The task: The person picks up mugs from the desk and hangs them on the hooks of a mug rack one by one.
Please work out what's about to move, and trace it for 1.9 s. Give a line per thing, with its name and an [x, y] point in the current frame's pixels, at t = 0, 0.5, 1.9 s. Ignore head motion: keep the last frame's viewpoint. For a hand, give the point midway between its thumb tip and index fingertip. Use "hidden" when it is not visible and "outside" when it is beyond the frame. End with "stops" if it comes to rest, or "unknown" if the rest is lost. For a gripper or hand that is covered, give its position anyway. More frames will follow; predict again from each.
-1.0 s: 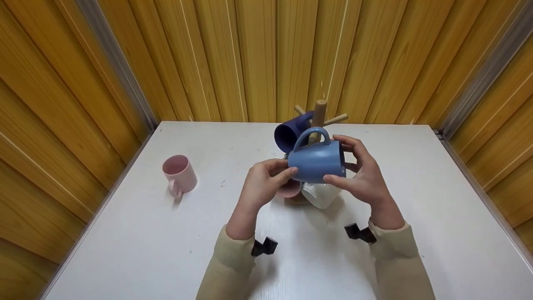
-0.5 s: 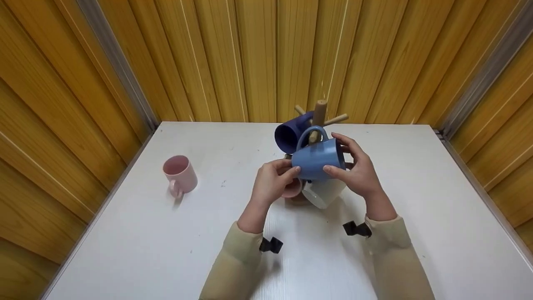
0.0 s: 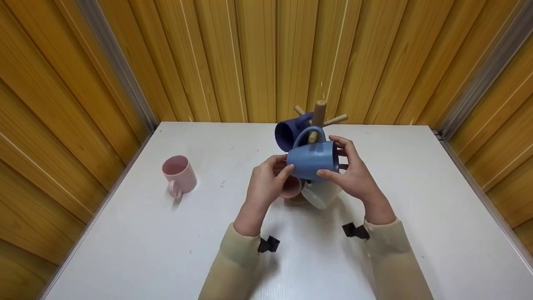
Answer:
left hand: [295, 163] [316, 143] [303, 131]
right hand: [329, 157] [332, 155] [340, 136]

